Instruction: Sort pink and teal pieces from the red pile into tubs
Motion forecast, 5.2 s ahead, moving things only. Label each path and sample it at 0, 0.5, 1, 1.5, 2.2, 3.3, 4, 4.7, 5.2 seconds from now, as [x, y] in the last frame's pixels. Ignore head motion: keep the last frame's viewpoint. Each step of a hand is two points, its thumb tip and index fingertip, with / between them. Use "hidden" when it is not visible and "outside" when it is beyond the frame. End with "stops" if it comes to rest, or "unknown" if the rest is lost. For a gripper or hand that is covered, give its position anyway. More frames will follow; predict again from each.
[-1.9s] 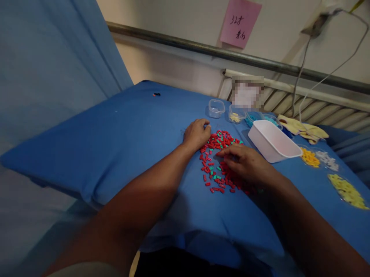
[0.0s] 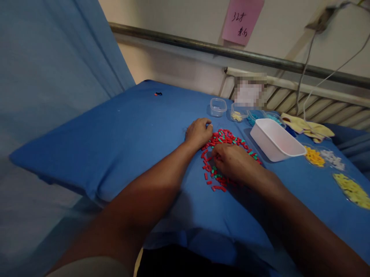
small pink pieces: hidden [212, 157] [283, 133] hidden hidden hidden hidden hidden hidden
small pink piece: hidden hidden hidden hidden hidden hidden [223, 134] [231, 137] [237, 135]
left hand: [210, 126]/[211, 123] [209, 126]/[211, 123] [209, 125]/[210, 122] [220, 136]/[225, 133] [215, 143]/[220, 147] [217, 148]/[224, 144] [224, 135]/[222, 137] [234, 138]/[229, 136] [234, 136]/[229, 133]
right hand: [219, 158]/[215, 161] [219, 159]/[213, 159] [284, 136]/[280, 131] [237, 151]/[226, 146] unknown

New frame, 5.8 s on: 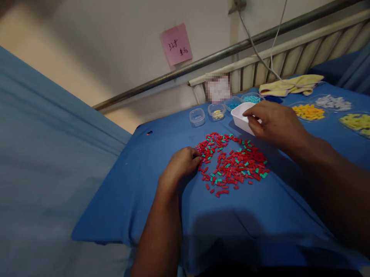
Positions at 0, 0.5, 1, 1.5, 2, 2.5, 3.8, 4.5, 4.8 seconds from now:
small pink piece: hidden hidden [211, 150] [215, 146] [250, 110] hidden hidden hidden hidden
left hand: [200, 159]/[200, 163] [202, 162]/[204, 166] [212, 153]/[211, 153] [221, 145]/[221, 142] [203, 139]/[205, 134] [218, 151]/[222, 150] [203, 147]/[206, 142] [206, 152]/[204, 154] [204, 153]/[207, 153]
right hand: [249, 120]/[243, 117] [230, 149]/[226, 150] [220, 154]/[214, 151] [218, 149]/[213, 147] [250, 113]/[246, 110] [231, 140]/[219, 136] [227, 143]/[224, 143] [223, 147]/[220, 146] [224, 149]/[221, 151]

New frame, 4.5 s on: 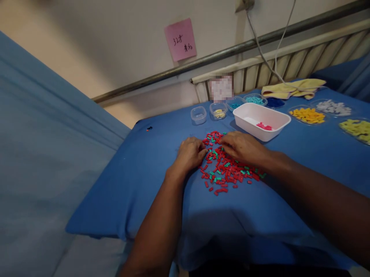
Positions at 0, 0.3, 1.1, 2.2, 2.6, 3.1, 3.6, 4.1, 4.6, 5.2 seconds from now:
small pink piece: hidden hidden hidden hidden [214, 138] [226, 134] [245, 115] hidden hidden hidden
left hand: [205, 150]/[203, 152] [203, 151]/[207, 152] [219, 143]/[215, 142] [208, 146]/[213, 143] [215, 141]/[215, 140] [205, 135]/[205, 131] [196, 149]/[201, 147] [198, 151]/[203, 151] [200, 154]/[205, 153] [200, 156]/[208, 153]
right hand: [223, 146]/[220, 145] [224, 148]/[221, 150] [220, 144]/[215, 143] [227, 141]/[225, 141] [225, 143]/[218, 141] [231, 134]/[226, 134] [247, 119]/[243, 115] [229, 146]/[226, 147] [228, 151]/[227, 152] [228, 152]/[229, 154]

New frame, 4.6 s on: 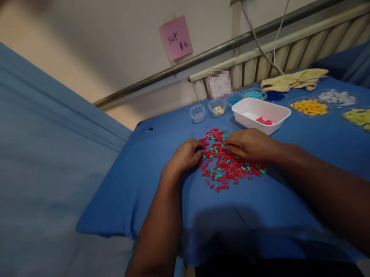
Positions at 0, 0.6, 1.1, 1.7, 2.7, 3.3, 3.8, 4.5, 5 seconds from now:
small pink piece: hidden hidden hidden hidden hidden [206, 141] [216, 141] hidden hidden
left hand: [200, 152]/[206, 150] [200, 154]/[208, 151] [207, 146]/[208, 143] [220, 143]/[215, 135] [194, 147]/[198, 146] [207, 142]/[207, 142] [223, 139]/[217, 137] [200, 136]/[202, 136] [203, 135]/[203, 136]
right hand: [228, 148]/[227, 149] [228, 149]/[229, 151] [226, 145]/[223, 146] [221, 143]/[214, 145] [226, 144]/[225, 146] [222, 147]/[215, 142] [221, 142]/[217, 144] [230, 136]/[227, 137] [229, 141]/[230, 143]

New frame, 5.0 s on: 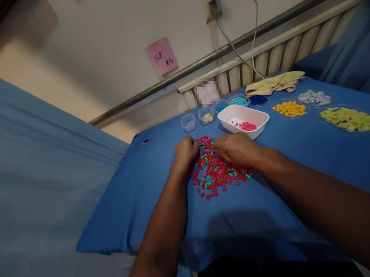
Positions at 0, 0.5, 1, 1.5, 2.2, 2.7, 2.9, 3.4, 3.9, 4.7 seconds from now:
left hand: [195, 144]/[196, 145] [198, 141]/[201, 144] [200, 140]/[202, 144] [203, 137]/[204, 139] [201, 142]/[207, 143] [200, 145]/[205, 145] [198, 147]/[206, 145] [202, 145]/[207, 146] [203, 143]/[205, 145] [204, 130]/[201, 132]

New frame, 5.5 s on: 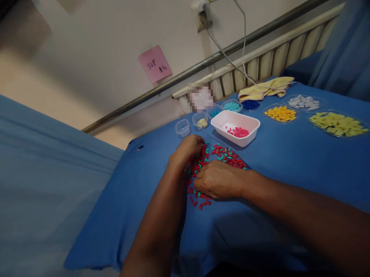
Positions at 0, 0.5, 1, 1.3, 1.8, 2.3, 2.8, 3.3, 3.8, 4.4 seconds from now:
small pink piece: hidden hidden [201, 145] [189, 152] [234, 124] hidden hidden hidden hidden hidden
left hand: [200, 145]/[205, 144] [200, 149]/[205, 148] [199, 149]/[199, 148] [190, 153]/[189, 152] [216, 124]/[214, 125] [194, 156]/[198, 155] [212, 146]/[217, 148] [212, 141]/[214, 141] [203, 133]/[203, 130] [188, 170]/[183, 161]
right hand: [202, 188]/[201, 189] [202, 189]/[200, 190] [203, 191]/[203, 193] [201, 196]/[200, 196] [202, 195]/[201, 195] [198, 207]/[198, 208] [197, 202]/[196, 204] [199, 201]/[196, 205] [201, 201]/[199, 203] [225, 177]/[222, 161]

